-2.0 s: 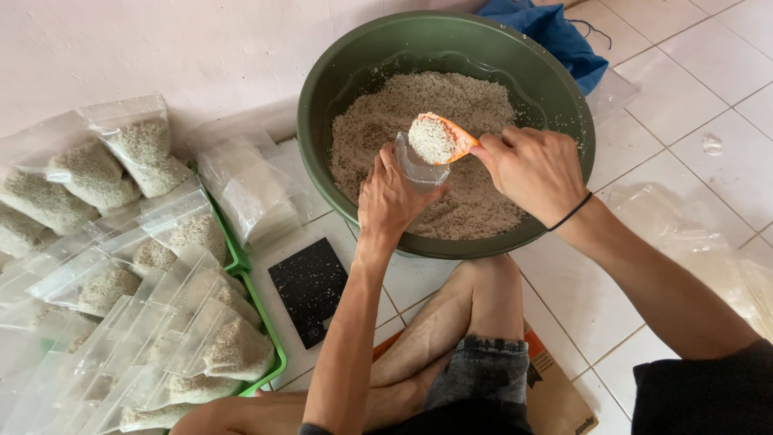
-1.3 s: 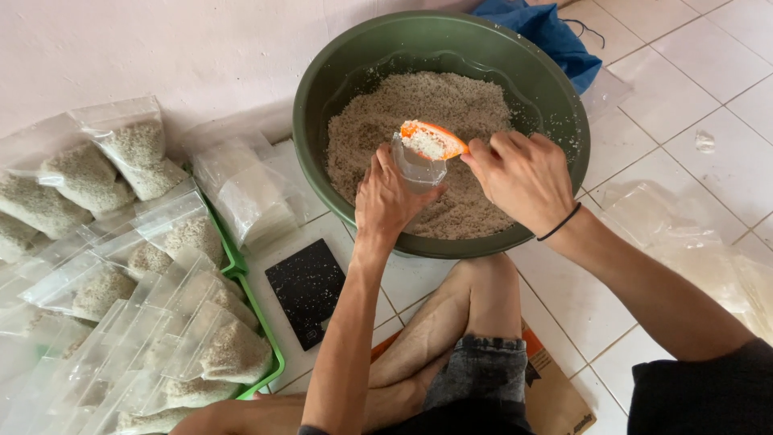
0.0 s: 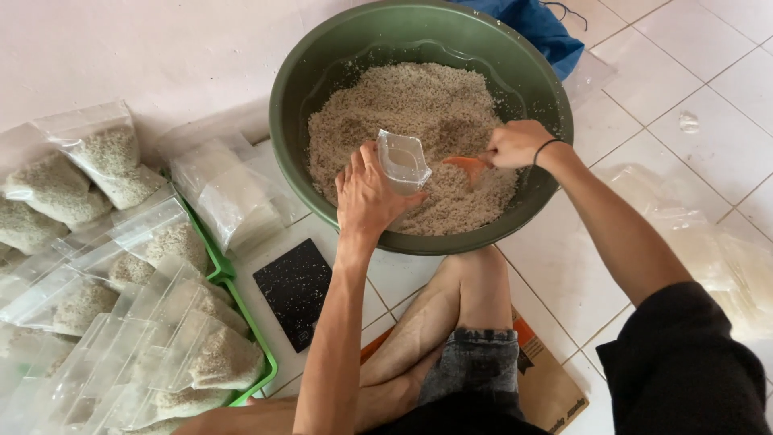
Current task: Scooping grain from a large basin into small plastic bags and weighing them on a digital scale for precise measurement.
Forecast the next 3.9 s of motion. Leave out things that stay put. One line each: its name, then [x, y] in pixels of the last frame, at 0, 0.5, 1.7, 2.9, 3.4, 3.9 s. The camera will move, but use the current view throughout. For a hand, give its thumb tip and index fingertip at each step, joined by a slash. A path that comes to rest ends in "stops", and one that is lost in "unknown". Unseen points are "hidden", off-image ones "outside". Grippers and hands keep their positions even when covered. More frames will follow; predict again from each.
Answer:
orange plastic scoop: [467, 166] [460, 123] [429, 136] [422, 142] [491, 117] [463, 162]
right hand: [489, 153]/[497, 167] [500, 121]/[500, 133] [467, 144]/[468, 143] [458, 152]/[464, 151] [508, 120]/[515, 124] [479, 149]/[503, 162]

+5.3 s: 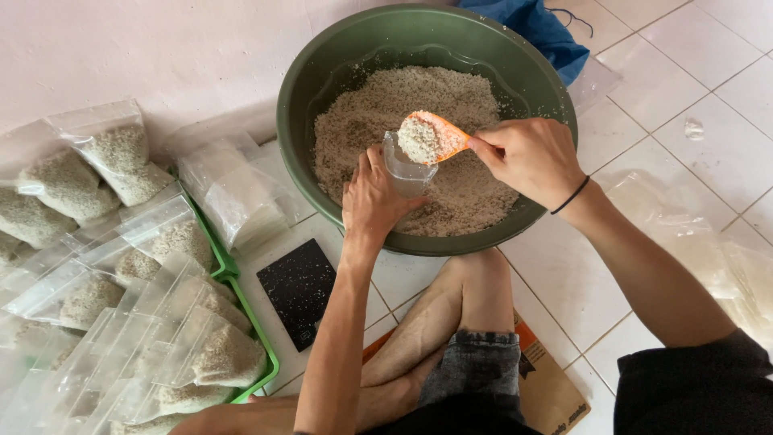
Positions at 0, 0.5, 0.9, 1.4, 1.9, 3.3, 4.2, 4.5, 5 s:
orange plastic scoop: [440, 138] [434, 139] [433, 139] [433, 139] [450, 102] [464, 126] [435, 141] [432, 142] [429, 144]
right hand: [478, 138]/[474, 136] [471, 149]/[474, 145] [470, 150]/[474, 150] [470, 150]/[475, 151] [485, 115]/[489, 120] [502, 129]/[502, 139] [472, 149]/[473, 145] [469, 152]/[474, 152] [466, 154]/[474, 153]

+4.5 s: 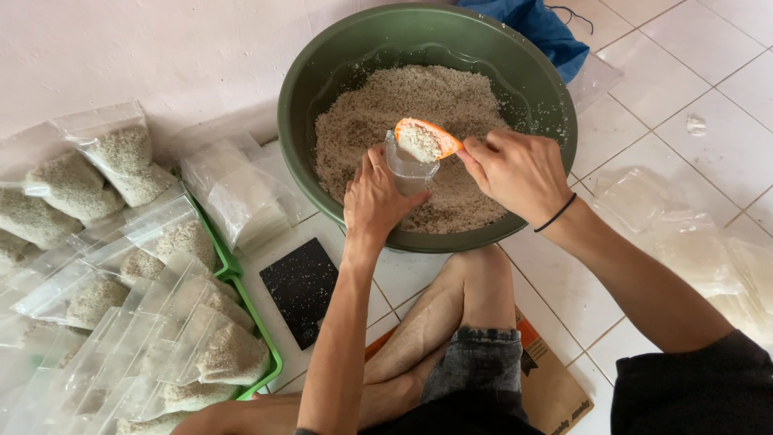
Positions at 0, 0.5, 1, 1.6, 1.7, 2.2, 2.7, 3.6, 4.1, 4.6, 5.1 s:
orange plastic scoop: [432, 139] [430, 141] [468, 121] [462, 169] [465, 171] [466, 133] [438, 140] [429, 144] [461, 132] [516, 171] [516, 171]
left hand: [428, 194]/[383, 154] [429, 195]/[384, 154] [430, 198]/[384, 156] [429, 198]/[384, 159] [429, 197]/[384, 158] [426, 197]/[383, 153] [427, 194]/[383, 153] [427, 192]/[382, 151] [429, 199]/[384, 154] [395, 176]/[401, 154] [377, 165]/[379, 163]
right hand: [470, 149]/[474, 149] [466, 151]/[474, 149] [502, 125]/[510, 133] [480, 156]/[503, 171] [484, 159]/[503, 174] [503, 133]/[503, 142] [474, 143]/[473, 140] [467, 153]/[464, 145] [491, 137]/[497, 147] [438, 197]/[442, 180] [438, 156]/[444, 158]

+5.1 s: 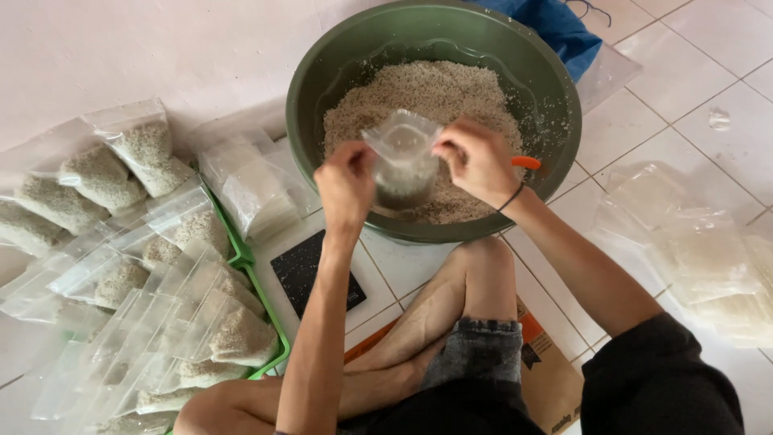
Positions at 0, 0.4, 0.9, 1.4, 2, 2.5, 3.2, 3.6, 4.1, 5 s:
orange plastic scoop: [512, 162] [512, 162] [512, 162] [473, 168] [468, 147] [461, 156] [450, 100] [418, 119] [412, 127] [411, 114]
small clear zip bag: [403, 160] [400, 163] [395, 156] [390, 146] [404, 152] [406, 152] [397, 147] stops
left hand: [370, 153]/[372, 150] [366, 158]/[367, 162] [386, 190]/[355, 115] [415, 181]/[365, 134] [407, 195]/[383, 133] [419, 193]/[379, 140] [420, 178]/[371, 140] [419, 179]/[370, 148] stops
right hand: [430, 144]/[436, 146] [426, 149]/[440, 154] [422, 169]/[421, 163] [513, 153]/[517, 150] [491, 131]/[499, 137] [491, 144]/[492, 147] [501, 102]/[490, 105] [470, 122]/[457, 121] [460, 137]/[449, 128] [463, 130]/[450, 120]

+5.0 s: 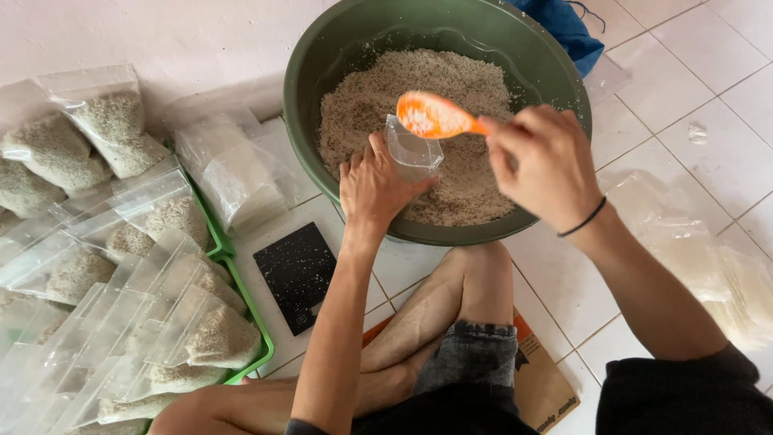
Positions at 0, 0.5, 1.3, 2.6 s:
orange plastic scoop: [441, 117] [476, 159] [474, 101] [444, 127]
right hand: [494, 138]/[482, 127] [489, 143]/[510, 157] [528, 118]/[517, 113] [489, 148]/[480, 138]

